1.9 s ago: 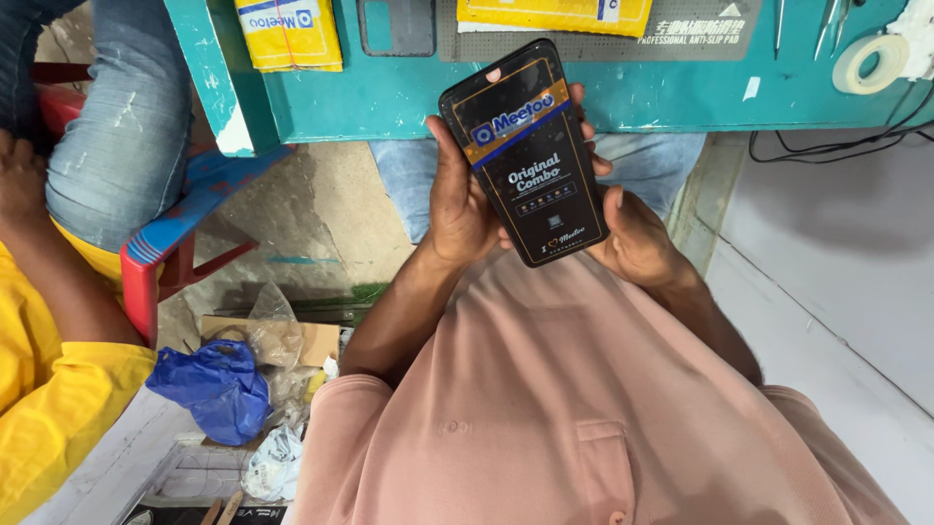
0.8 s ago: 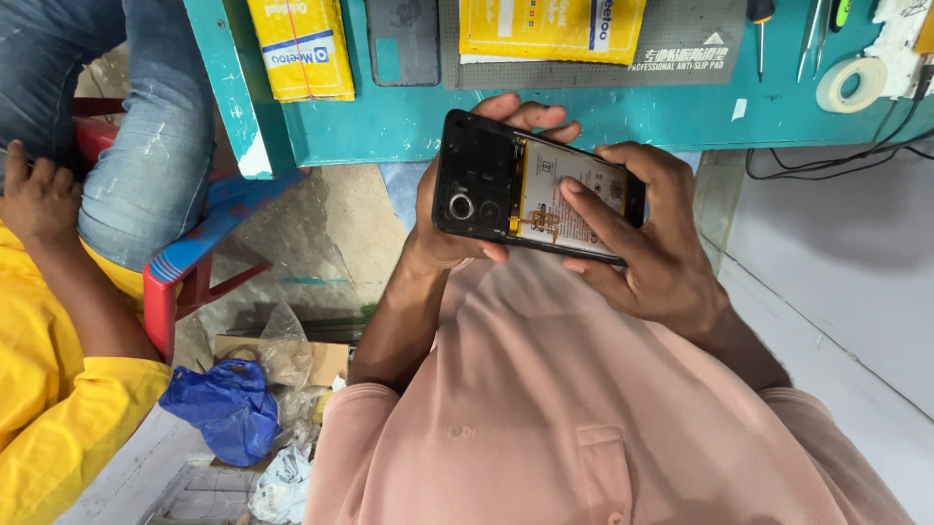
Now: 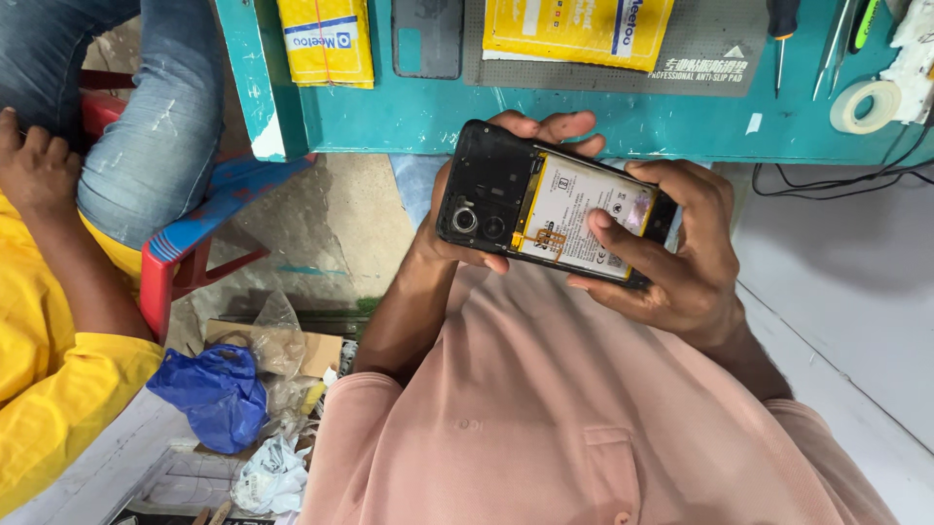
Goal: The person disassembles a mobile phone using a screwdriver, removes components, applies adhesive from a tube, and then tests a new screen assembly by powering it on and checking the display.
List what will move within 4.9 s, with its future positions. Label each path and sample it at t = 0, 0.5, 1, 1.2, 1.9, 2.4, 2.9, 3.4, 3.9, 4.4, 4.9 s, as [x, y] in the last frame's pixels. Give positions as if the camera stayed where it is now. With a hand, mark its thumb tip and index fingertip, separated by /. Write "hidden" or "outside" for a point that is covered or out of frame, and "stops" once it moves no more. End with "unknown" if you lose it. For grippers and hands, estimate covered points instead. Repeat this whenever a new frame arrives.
black smartphone with printed screen film: [556, 204] [565, 197] [563, 183] [562, 175] [563, 160] [543, 153] [545, 146] [554, 146] [574, 159] [575, 160] [584, 171]
left hand: [497, 270]/[531, 127] [507, 265]/[541, 121] [520, 251]/[538, 107] [523, 239]/[534, 100] [550, 188]/[532, 94] [544, 171]/[525, 104] [557, 172]/[533, 109] [560, 189]/[536, 106] [568, 215]/[540, 106] [564, 219]/[550, 115] [546, 187]/[548, 120]
right hand: [565, 288]/[596, 220] [572, 270]/[611, 208] [577, 252]/[610, 186] [581, 244]/[609, 175] [590, 213]/[599, 155] [576, 198]/[584, 159] [582, 182]/[580, 156] [590, 176]/[577, 154] [628, 170]/[570, 145] [639, 159]/[563, 159] [645, 160]/[549, 175]

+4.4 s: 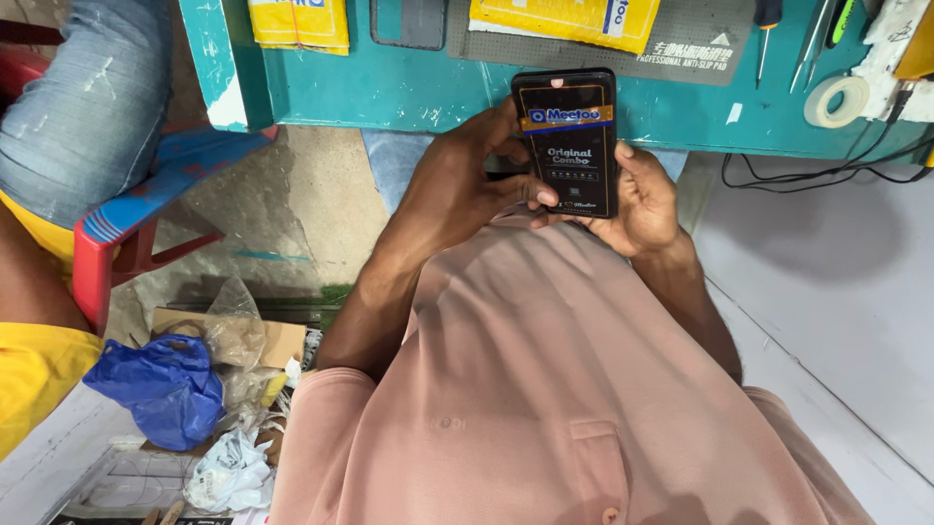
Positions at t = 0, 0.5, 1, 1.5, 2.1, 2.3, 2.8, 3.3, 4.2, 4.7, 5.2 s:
black smartphone with printed screen film: [568, 143] [577, 154] [557, 190] [552, 216] [551, 223] [550, 223] [544, 228] [542, 225] [540, 229] stops
left hand: [556, 203]/[546, 93] [542, 168]/[545, 98] [486, 154]/[535, 100] [489, 179]/[526, 153] [503, 178]/[522, 160] [506, 179]/[524, 161] [517, 160]/[541, 147] [535, 158]/[554, 171] [536, 162]/[542, 194] [538, 168]/[536, 197] [533, 167]/[531, 201]
right hand: [630, 144]/[553, 142] [636, 146]/[539, 158] [612, 176]/[521, 178] [607, 206]/[519, 201] [602, 210]/[517, 204] [602, 214]/[517, 204] [595, 215]/[513, 211] [594, 208]/[512, 219] [592, 215]/[512, 221] [588, 222]/[544, 214] [589, 217]/[510, 227]

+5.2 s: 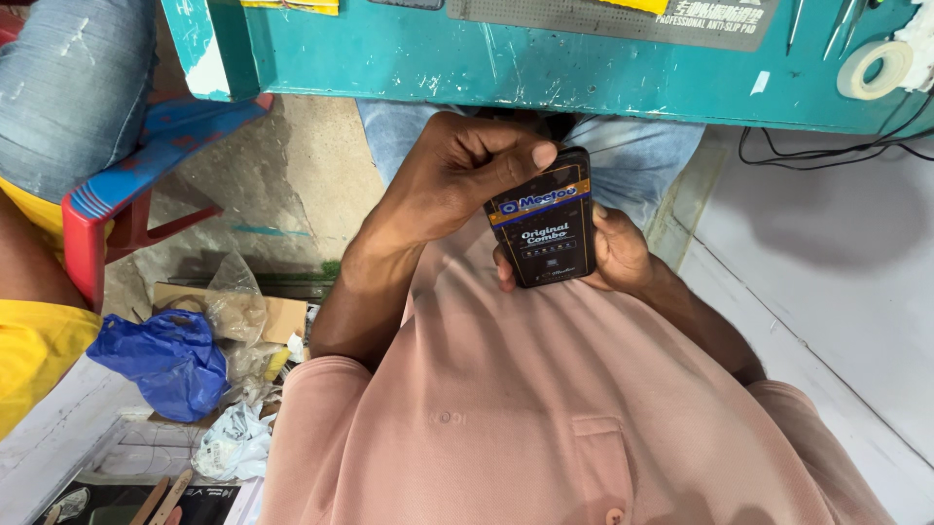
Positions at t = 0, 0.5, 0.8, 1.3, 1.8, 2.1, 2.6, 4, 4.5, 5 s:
black smartphone with printed screen film: [541, 220] [541, 218] [542, 219] [542, 219] [541, 218] [540, 218] [540, 216] [540, 208] [543, 199] [546, 184]
left hand: [541, 152]/[537, 189] [536, 151]/[539, 183] [537, 152]/[541, 182] [536, 153]/[537, 188] [535, 151]/[535, 188] [534, 151]/[538, 184] [533, 149]/[537, 182] [538, 135]/[555, 160] [542, 114]/[552, 145] [535, 84]/[552, 125]
right hand: [600, 206]/[515, 214] [603, 206]/[517, 220] [602, 206]/[510, 218] [603, 203]/[510, 216] [600, 201]/[511, 215] [603, 202]/[510, 218] [600, 201]/[509, 217] [596, 193]/[510, 205] [599, 181]/[510, 193] [605, 160]/[509, 180]

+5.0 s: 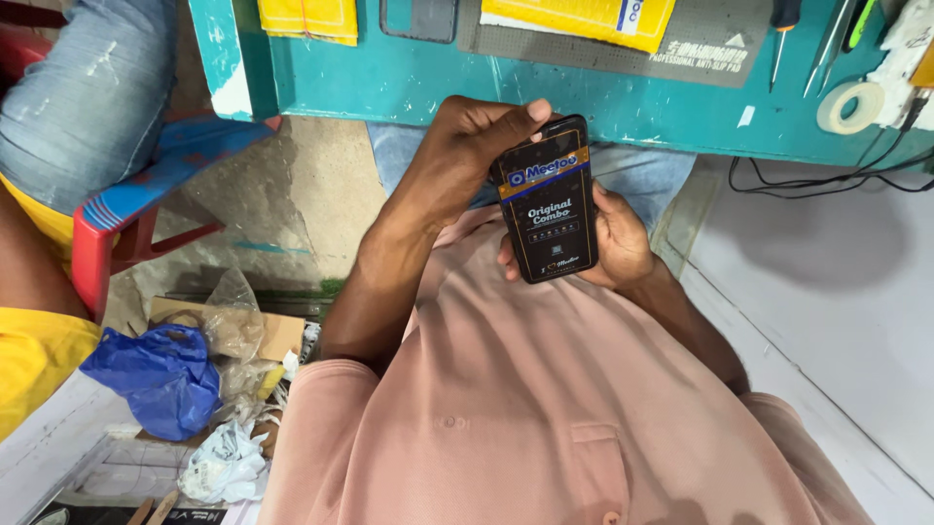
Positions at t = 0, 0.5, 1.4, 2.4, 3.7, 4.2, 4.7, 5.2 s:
black smartphone with printed screen film: [547, 200] [565, 166] outside outside outside outside outside outside
flat yellow screen package: [578, 16] [578, 16] [578, 16] [578, 16] outside outside outside outside
left hand: [541, 109]/[554, 146] [528, 77]/[555, 87] outside outside [518, 97]/[518, 45] [518, 79]/[510, 32] [508, 68]/[524, 52] [487, 56]/[476, 18]
right hand: [601, 179]/[512, 196] [636, 127]/[542, 165] outside outside [613, 53]/outside [605, 76]/outside [614, 73]/outside [611, 77]/outside

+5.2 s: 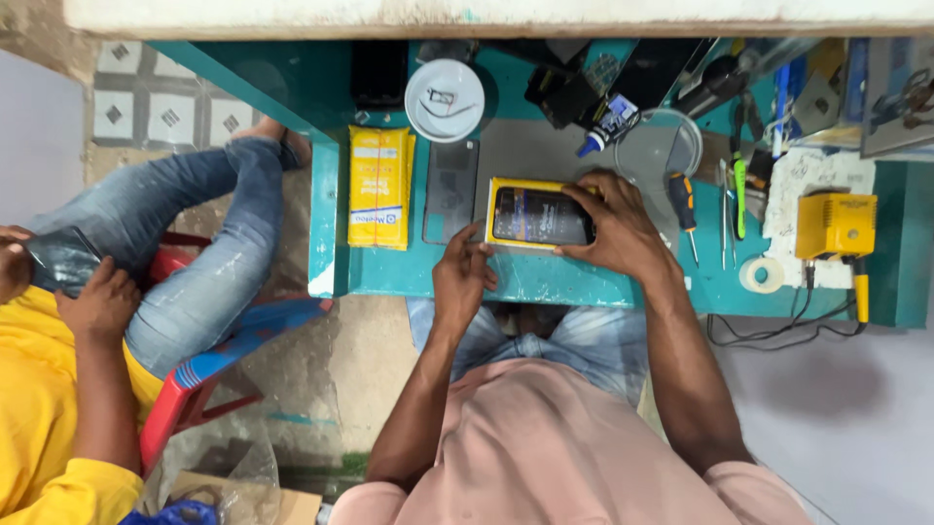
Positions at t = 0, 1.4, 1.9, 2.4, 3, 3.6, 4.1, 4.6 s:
left hand: [484, 247]/[476, 227] [498, 249]/[486, 226] [499, 249]/[484, 224] [494, 242]/[485, 222] [495, 242]/[485, 221] [451, 226]/[450, 219] outside [361, 10]/[359, 4]

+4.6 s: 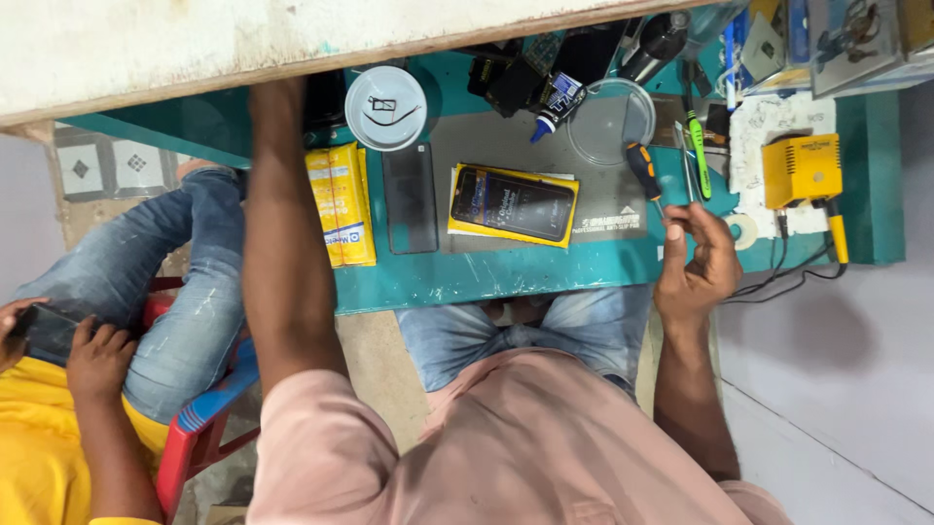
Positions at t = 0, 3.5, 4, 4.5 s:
left hand: [287, 22]/[285, 16] [514, 223]/[462, 179] [564, 234]/[463, 186] [518, 273]/[474, 162]

